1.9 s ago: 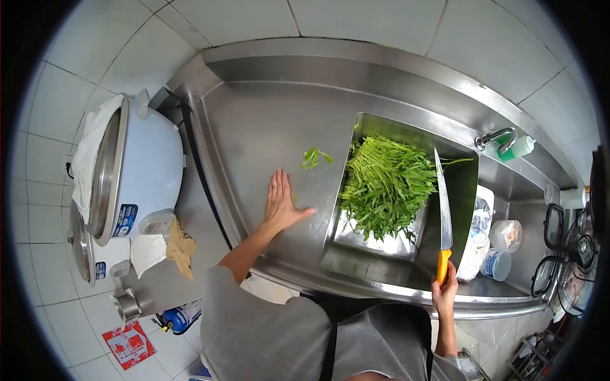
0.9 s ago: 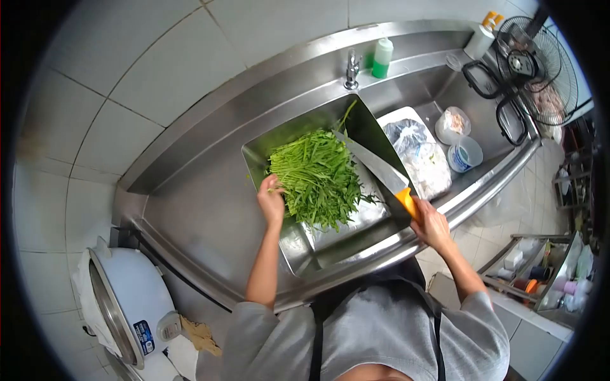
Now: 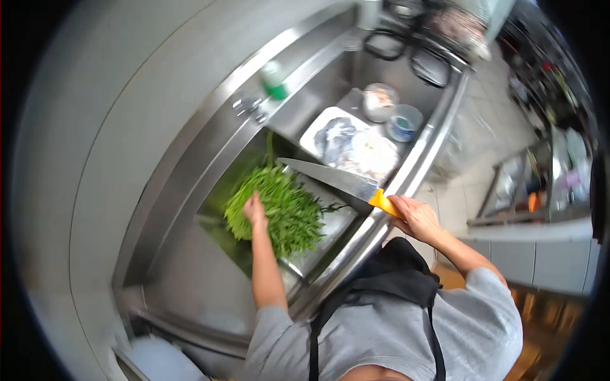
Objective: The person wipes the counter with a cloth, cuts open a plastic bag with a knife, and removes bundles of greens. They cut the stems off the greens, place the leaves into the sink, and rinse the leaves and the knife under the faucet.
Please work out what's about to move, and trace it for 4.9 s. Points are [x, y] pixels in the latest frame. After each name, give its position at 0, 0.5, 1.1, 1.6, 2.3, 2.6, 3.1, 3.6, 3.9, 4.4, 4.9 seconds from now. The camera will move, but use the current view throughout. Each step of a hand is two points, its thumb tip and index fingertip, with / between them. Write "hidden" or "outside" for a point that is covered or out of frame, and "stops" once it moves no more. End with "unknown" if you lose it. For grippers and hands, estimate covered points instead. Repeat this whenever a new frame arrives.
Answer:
yellow-handled knife: [345, 182] [484, 150] [476, 131] [477, 133] [484, 104] [384, 119] [266, 169] [264, 156] [266, 147] [264, 159] [274, 156]
bunch of green vegetable scraps: [254, 203] [475, 116] [456, 125] [456, 125] hidden hidden hidden hidden hidden hidden hidden
left hand: [256, 189]/[259, 194] [473, 104]/[472, 113] [445, 104]/[449, 121] [453, 116]/[451, 117] [509, 123]/[516, 108] [394, 124]/[388, 99] [257, 158]/[250, 158] [253, 146]/[254, 146] [247, 143]/[251, 140] [249, 159]/[255, 153] [305, 193]/[303, 198]
right hand: [398, 220]/[392, 196] [486, 190]/[493, 176] [481, 153]/[483, 143] [484, 153]/[485, 147] [530, 129]/[523, 116] [437, 39]/[426, 53] [256, 101]/[253, 98] [243, 151]/[242, 145] [253, 138]/[251, 130] [247, 154]/[247, 145] [240, 137]/[243, 128]

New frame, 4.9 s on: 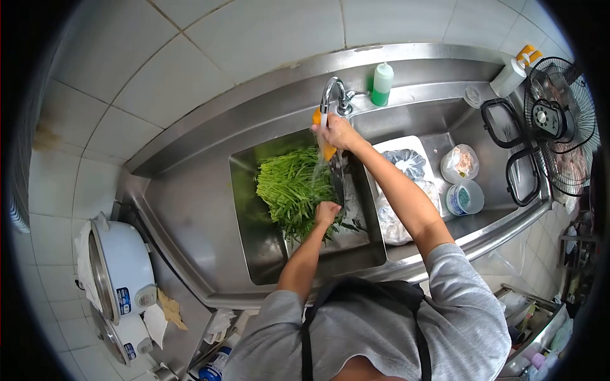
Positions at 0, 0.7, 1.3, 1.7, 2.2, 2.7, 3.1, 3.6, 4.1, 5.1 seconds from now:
yellow-handled knife: [334, 164] [328, 154] [334, 170] [333, 168] [335, 160] [328, 151] [320, 151] [323, 151] [325, 159] [345, 172]
left hand: [340, 202]/[335, 204] [332, 148]/[330, 148] [336, 163]/[331, 165] [337, 195]/[330, 205] [331, 220]/[327, 227] [333, 147]/[333, 139] [335, 148]/[331, 142] [330, 151]/[327, 145] [334, 156]/[327, 150] [338, 202]/[329, 207]
right hand: [313, 125]/[322, 116] [326, 143]/[331, 128] [314, 132]/[327, 122] [315, 125]/[330, 120] [314, 118]/[330, 109] [318, 133]/[330, 128] [318, 138]/[323, 124] [324, 132]/[328, 123] [320, 143]/[331, 133] [334, 137]/[349, 125]

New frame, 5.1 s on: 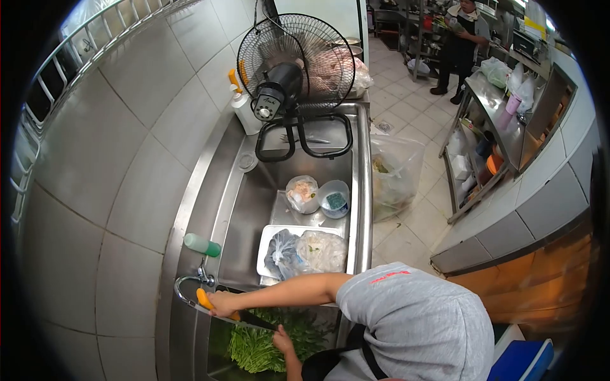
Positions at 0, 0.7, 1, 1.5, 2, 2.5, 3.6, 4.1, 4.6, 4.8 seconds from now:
yellow-handled knife: [240, 316] [233, 324] [240, 326] [244, 328] [244, 320] [238, 317] [218, 357] [178, 161] [211, 47] [216, 44]
left hand: [280, 322]/[284, 330] [241, 314]/[237, 312] [241, 318]/[238, 318] [244, 318]/[243, 316] [238, 313]/[240, 312] [225, 311]/[225, 311] [216, 355]/[202, 353] [226, 277]/[223, 281] [246, 270]/[245, 273] [250, 284]/[249, 288]
right hand: [209, 312]/[209, 295] [227, 324]/[225, 316] [230, 318]/[230, 315] [223, 322]/[223, 319] [216, 310]/[217, 313] [197, 263]/[200, 261] [226, 371]/[200, 347] [156, 134]/[162, 112] [189, 40]/[196, 30] [196, 36]/[202, 27]

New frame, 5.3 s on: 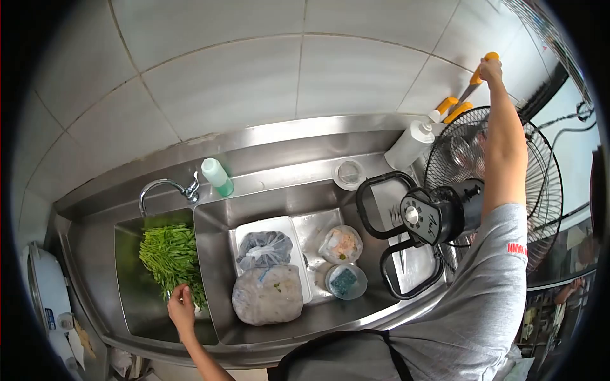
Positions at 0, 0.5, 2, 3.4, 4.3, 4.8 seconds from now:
tan wiping cloth: [84, 338] [84, 338] [84, 338] [98, 315] [111, 349] outside
left hand: [186, 286]/[184, 284] [178, 300]/[177, 300] [132, 324]/[133, 317] [83, 320]/[85, 316] outside outside
right hand: [480, 53]/[486, 62] [482, 54]/[483, 63] [174, 237]/[178, 233] [83, 326]/[82, 319] [102, 365]/[95, 362] unknown

